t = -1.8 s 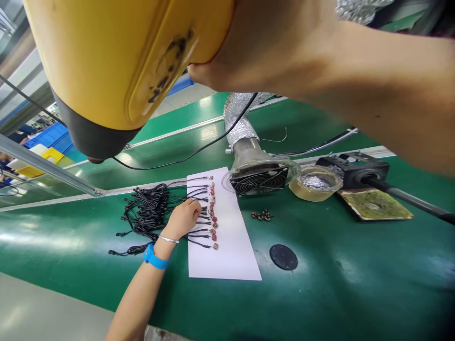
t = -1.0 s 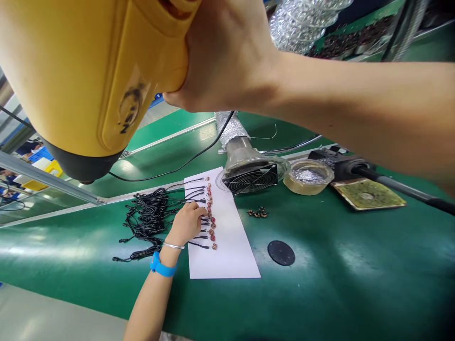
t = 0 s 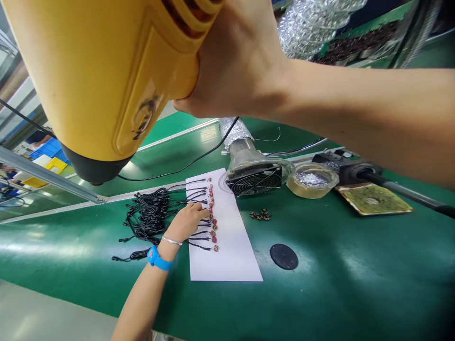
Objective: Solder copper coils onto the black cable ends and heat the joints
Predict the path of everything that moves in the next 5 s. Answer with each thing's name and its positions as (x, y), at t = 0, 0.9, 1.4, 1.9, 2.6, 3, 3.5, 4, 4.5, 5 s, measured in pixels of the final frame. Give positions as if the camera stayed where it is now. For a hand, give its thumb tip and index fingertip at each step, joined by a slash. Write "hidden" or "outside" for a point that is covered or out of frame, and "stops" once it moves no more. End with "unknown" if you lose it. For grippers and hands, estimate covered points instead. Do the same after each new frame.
yellow heat gun: (110, 76) (136, 67) (215, 90) (195, 145) (195, 143) (193, 144) (196, 145) (194, 147) (191, 150) (190, 150)
left hand: (195, 217)/(209, 217) (194, 221)/(209, 220) (195, 215)/(196, 203) (192, 192)/(197, 185) (192, 188)/(198, 187) (192, 188)/(198, 187) (192, 188)/(196, 185) (190, 195)/(195, 195) (192, 199)/(196, 199) (189, 200)/(194, 202)
right hand: (171, 55)/(175, 41) (180, 65)/(154, 8) (220, 120)/(217, 88) (207, 142)/(208, 133) (208, 142)/(206, 132) (206, 142)/(206, 132) (211, 141)/(210, 133) (209, 146)/(209, 136) (207, 149)/(208, 140) (205, 149)/(205, 141)

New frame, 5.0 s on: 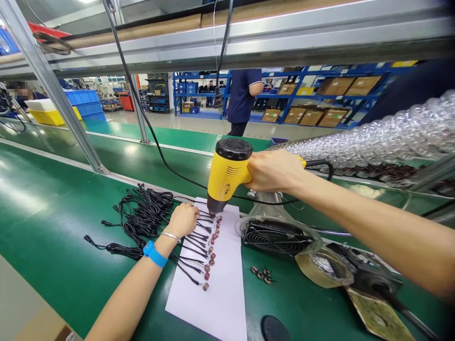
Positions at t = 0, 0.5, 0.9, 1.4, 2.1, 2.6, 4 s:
yellow heat gun: (231, 170) (231, 171) (231, 172) (229, 175) (229, 176) (226, 180) (222, 184)
left hand: (196, 214)/(197, 218) (186, 232)/(199, 223) (184, 232)/(198, 222) (184, 232)/(196, 226) (180, 231)/(191, 230) (181, 237)/(194, 239) (183, 246)/(194, 247)
right hand: (248, 178)/(251, 170) (247, 180)/(250, 171) (245, 181)/(251, 173) (245, 186)/(251, 176) (244, 187)/(250, 177) (241, 189)/(249, 179) (234, 198)/(240, 185)

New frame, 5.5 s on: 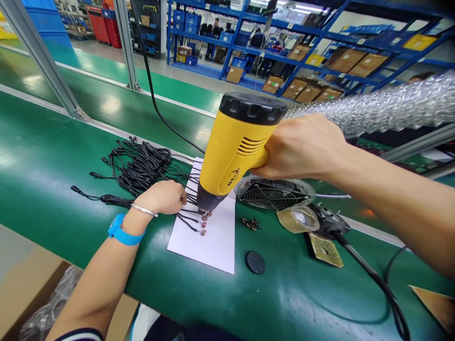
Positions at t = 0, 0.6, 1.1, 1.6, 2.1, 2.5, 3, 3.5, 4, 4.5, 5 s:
yellow heat gun: (239, 145) (240, 150) (234, 156) (232, 159) (242, 152) (233, 146) (234, 135) (230, 143) (232, 126) (247, 108) (242, 110)
left hand: (176, 202)/(183, 206) (164, 194)/(171, 197) (152, 178)/(157, 179) (149, 175)/(154, 176) (148, 171)/(151, 172) (152, 168)/(150, 171) (151, 168)/(148, 170) stops
right hand: (250, 163)/(250, 142) (251, 166)/(248, 145) (242, 176)/(242, 150) (239, 180)/(239, 154) (251, 169)/(251, 144) (252, 159)/(256, 141) (254, 148)/(259, 134) (248, 153)/(252, 140) (250, 143)/(257, 126) (259, 121)/(269, 112) (263, 123)/(264, 109)

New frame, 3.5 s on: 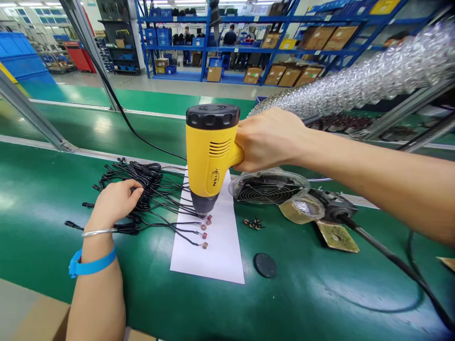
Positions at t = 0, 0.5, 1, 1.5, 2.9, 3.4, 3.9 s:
yellow heat gun: (211, 152) (211, 135) (221, 115) (217, 117) hidden hidden hidden
left hand: (141, 189)/(139, 192) (140, 189)/(139, 191) (140, 189)/(138, 190) (139, 188)/(137, 191) (118, 192)/(123, 193) (109, 191)/(115, 195) (97, 211)/(107, 221)
right hand: (231, 159)/(232, 145) (231, 148)/(234, 130) (235, 125)/(244, 114) (241, 125)/(240, 112) unknown

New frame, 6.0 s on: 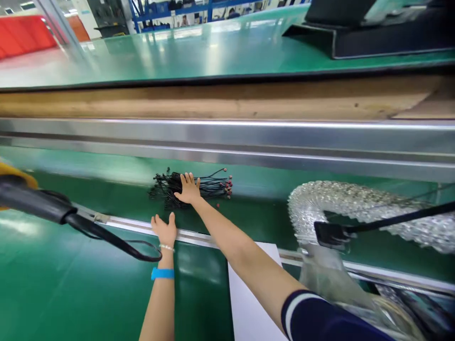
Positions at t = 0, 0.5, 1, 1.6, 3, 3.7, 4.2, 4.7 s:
bundle of black cables with coil ends: (183, 189) (173, 223) stops
small bunch of copper coils: outside outside outside outside outside outside (306, 308) outside
left hand: (171, 215)/(162, 215) outside outside outside/(194, 340) outside outside outside/(285, 330) outside/(287, 320)
right hand: (174, 195)/(179, 178) (180, 306)/(178, 307) (174, 279)/(175, 281) outside outside outside/(332, 326) (305, 314)/(297, 301) outside

